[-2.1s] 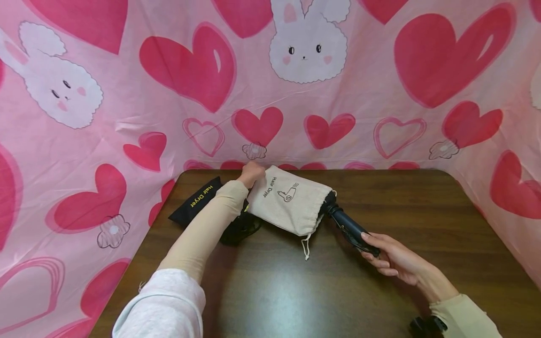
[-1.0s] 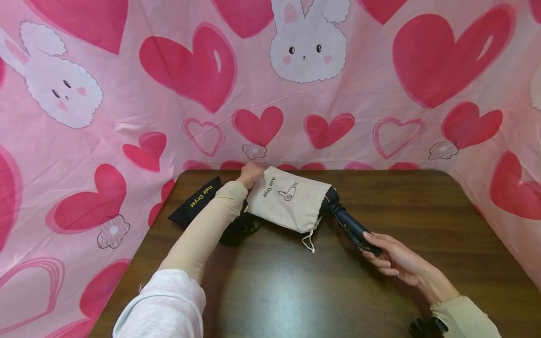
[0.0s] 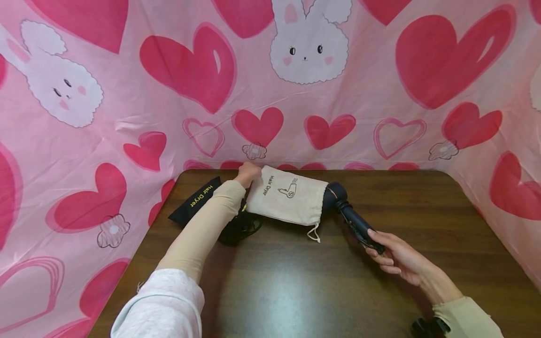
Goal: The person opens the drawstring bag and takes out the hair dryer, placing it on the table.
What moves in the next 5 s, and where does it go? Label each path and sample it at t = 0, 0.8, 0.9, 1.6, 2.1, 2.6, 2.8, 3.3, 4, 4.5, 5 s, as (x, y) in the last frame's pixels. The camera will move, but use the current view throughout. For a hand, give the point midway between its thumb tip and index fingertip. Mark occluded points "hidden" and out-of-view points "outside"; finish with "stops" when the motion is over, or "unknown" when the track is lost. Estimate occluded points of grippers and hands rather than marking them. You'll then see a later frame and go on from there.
dark blue hair dryer: (343, 206) (347, 204) (348, 204) (352, 203) (356, 201) (362, 200) (365, 199) (370, 197) (375, 196) (381, 195) (385, 193)
left hand: (256, 172) (254, 174) (254, 174) (254, 175) (255, 175) (256, 175) (256, 175) (257, 178) (264, 180) (272, 183) (290, 195)
right hand: (370, 240) (372, 238) (373, 238) (377, 236) (381, 236) (387, 234) (389, 234) (393, 232) (398, 229) (403, 227) (405, 224)

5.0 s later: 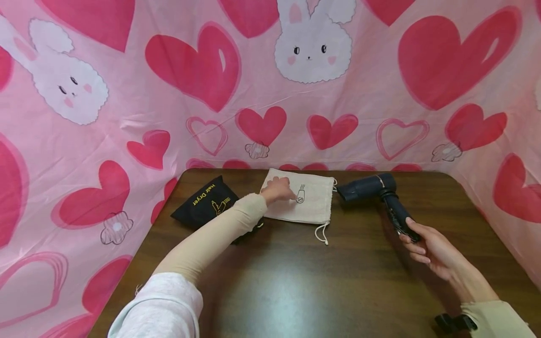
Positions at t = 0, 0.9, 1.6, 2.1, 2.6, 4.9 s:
dark blue hair dryer: (388, 193) (396, 190) (403, 188) (406, 187) (408, 188) hidden
beige drawstring bag: (297, 197) (297, 197) (299, 198) (303, 199) (303, 199) (343, 212)
left hand: (292, 195) (299, 204) (301, 206) (304, 207) (304, 208) (342, 221)
right hand: (408, 225) (414, 219) (419, 213) (421, 210) (422, 209) unknown

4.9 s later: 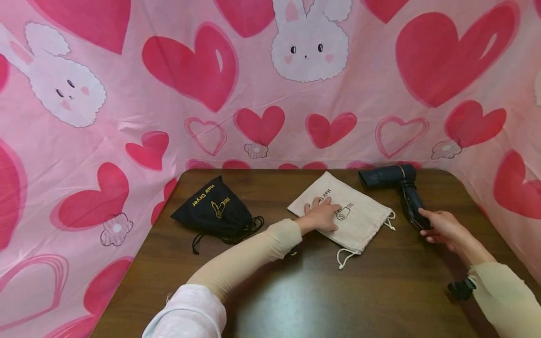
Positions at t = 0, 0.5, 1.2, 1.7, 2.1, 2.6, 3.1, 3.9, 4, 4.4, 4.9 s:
left hand: (342, 220) (346, 220) (334, 212) (303, 224) (279, 228) (252, 233) (235, 235) (231, 230) (232, 230) (230, 233) (230, 237)

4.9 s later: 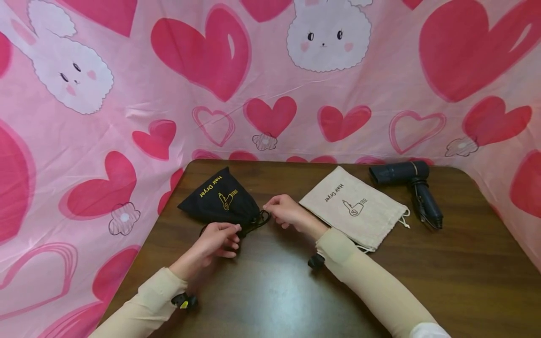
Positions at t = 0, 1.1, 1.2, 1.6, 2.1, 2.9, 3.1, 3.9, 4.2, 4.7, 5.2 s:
black drawstring bag: (221, 200) (221, 200) (221, 200) (222, 201) (222, 200) (230, 198) (230, 198) (235, 200) (238, 200) (241, 202) (242, 203)
left hand: (239, 231) (237, 225) (236, 225) (228, 220) (230, 217) (237, 216) (238, 218) (242, 223) (244, 224) (247, 226) (253, 231)
right hand: (264, 211) (257, 210) (256, 211) (256, 211) (256, 211) (263, 212) (264, 213) (269, 219) (271, 221) (274, 223) (277, 224)

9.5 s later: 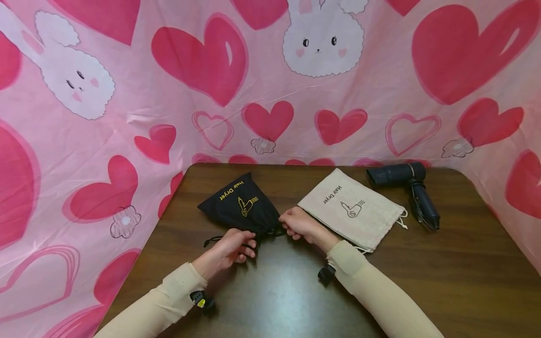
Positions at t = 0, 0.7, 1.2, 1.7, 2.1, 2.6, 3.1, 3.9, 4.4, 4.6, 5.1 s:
right hand: (281, 225) (282, 222) (283, 221) (285, 219) (285, 219) (285, 219) (285, 220) (287, 218) stops

